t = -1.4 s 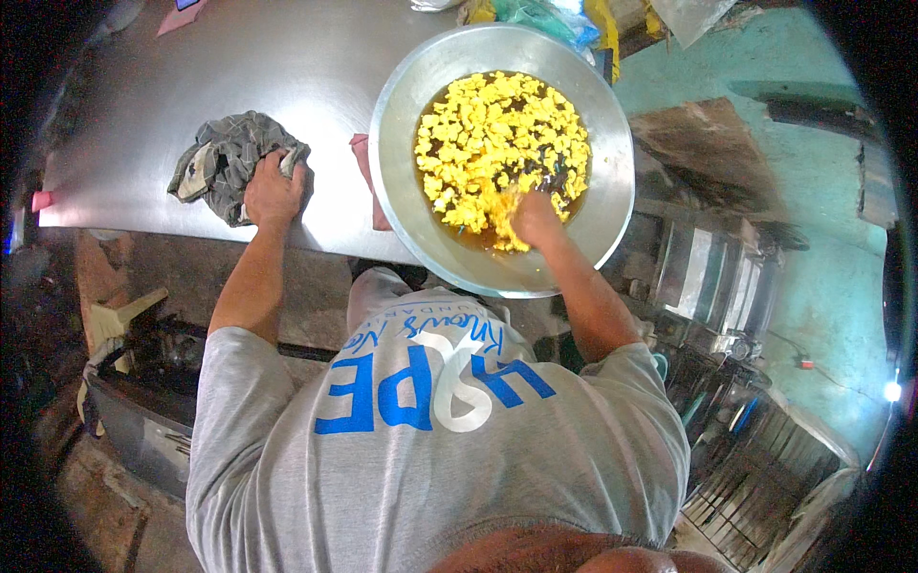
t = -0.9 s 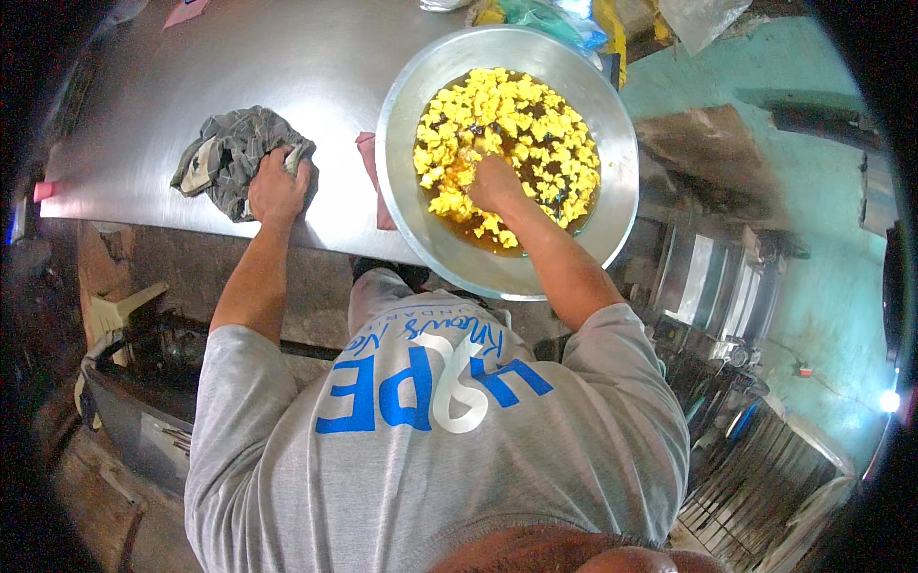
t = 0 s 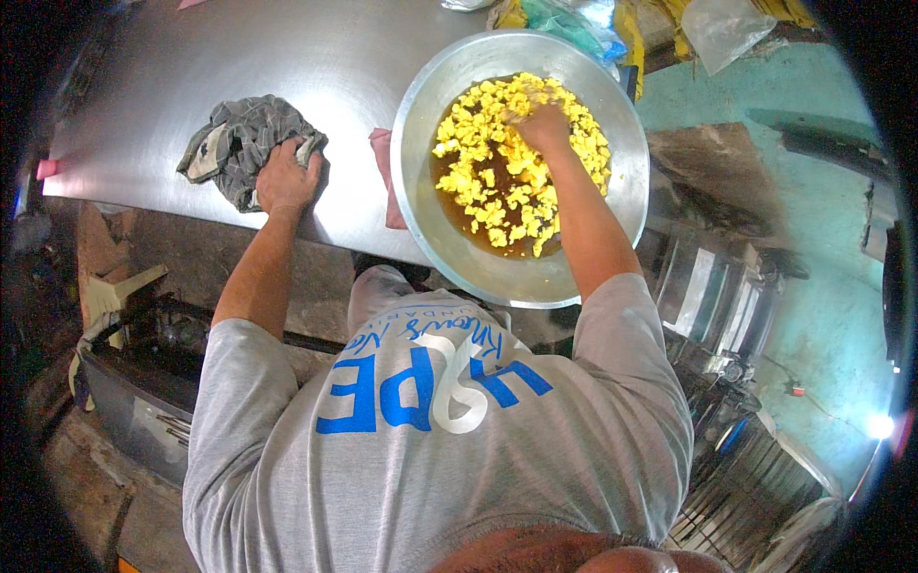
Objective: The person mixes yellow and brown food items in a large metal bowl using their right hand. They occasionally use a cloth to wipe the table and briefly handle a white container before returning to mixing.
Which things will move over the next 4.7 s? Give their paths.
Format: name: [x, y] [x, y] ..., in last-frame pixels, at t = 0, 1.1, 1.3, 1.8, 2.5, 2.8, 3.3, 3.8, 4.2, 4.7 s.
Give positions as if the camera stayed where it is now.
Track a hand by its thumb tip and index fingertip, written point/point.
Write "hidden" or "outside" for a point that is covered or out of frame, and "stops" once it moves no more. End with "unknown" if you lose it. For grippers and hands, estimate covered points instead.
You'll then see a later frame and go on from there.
yellow food chunks: [516, 160] [510, 171] [512, 179] [515, 164] [509, 164] [515, 158] [513, 161] [510, 161] [519, 164] [511, 168]
right hand: [515, 117]/[536, 111] [567, 145]/[569, 148] [577, 154]/[584, 156] [540, 189]/[548, 191] [524, 188]/[541, 187] [491, 173]/[508, 165] [550, 150]/[560, 151] [543, 143]/[550, 139] [551, 145]/[558, 148] [532, 104]/[545, 111]

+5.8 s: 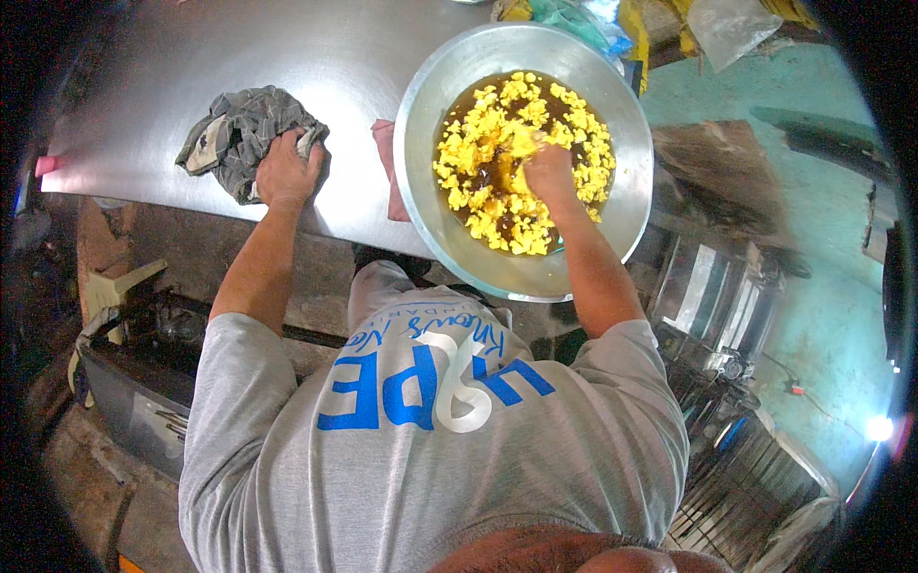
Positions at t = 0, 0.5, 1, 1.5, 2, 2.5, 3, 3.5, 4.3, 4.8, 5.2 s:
left hand: [317, 146]/[298, 134] [317, 145]/[298, 131] [315, 146]/[298, 133] [316, 146]/[299, 133] [317, 147]/[299, 135] [317, 147]/[299, 134] [314, 149]/[297, 136] [317, 146]/[299, 132] [318, 147]/[301, 130] [253, 203]/[246, 191] [270, 283]/[266, 278]
right hand: [528, 165]/[535, 167] [551, 188]/[561, 188] [538, 183]/[551, 184] [530, 131]/[552, 133] [487, 138]/[498, 137] [525, 140]/[535, 142] [520, 115]/[534, 118] [528, 211]/[537, 201] [487, 153]/[511, 152] [501, 166]/[513, 151] [510, 175]/[517, 164]

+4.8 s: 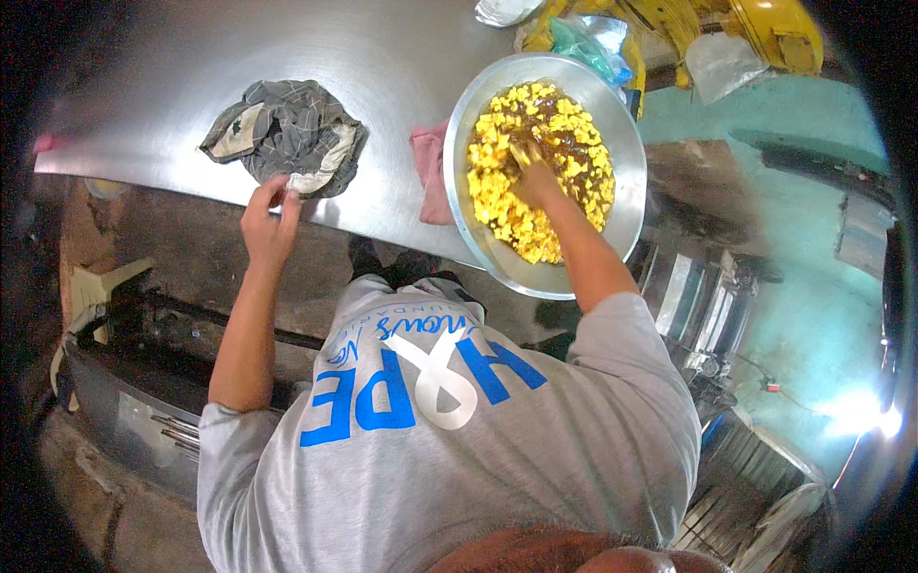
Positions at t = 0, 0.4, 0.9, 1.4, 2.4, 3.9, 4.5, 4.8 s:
white bowl of flour: hidden hidden hidden hidden [545, 524] [543, 519] [462, 539] [443, 546]
yellow food chunks: [538, 172] [545, 174] [563, 194] [542, 227] hidden [568, 420] stops
left hand: [295, 193]/[288, 180] [288, 279]/[283, 273] [369, 341]/[365, 341] [385, 376]/[372, 372] [478, 499]/[472, 495] [536, 497]/[530, 500] [482, 500]/[470, 500] [458, 511]/[440, 506]
right hand: [517, 181]/[527, 168] [527, 190]/[532, 180] [526, 206]/[519, 179] [559, 174]/[563, 135] [440, 182]/[434, 169] [477, 183]/[471, 175] [537, 151]/[529, 144] [523, 215]/[530, 210]

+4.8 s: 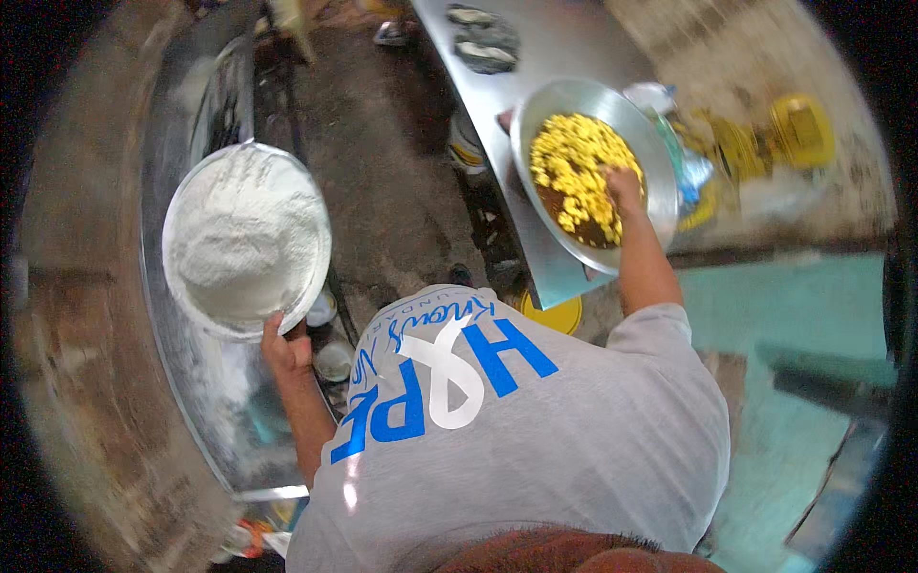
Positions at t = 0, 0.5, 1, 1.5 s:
white bowl of flour: [247, 242] [248, 205] [244, 195] [149, 445]
left hand: [280, 312]/[276, 293] [265, 263]/[281, 245] [250, 231]/[266, 193] [190, 305]/[213, 213]
right hand: [607, 174]/[612, 181] [605, 262]/[613, 256] [572, 342]/[586, 332] [599, 411]/[614, 391]

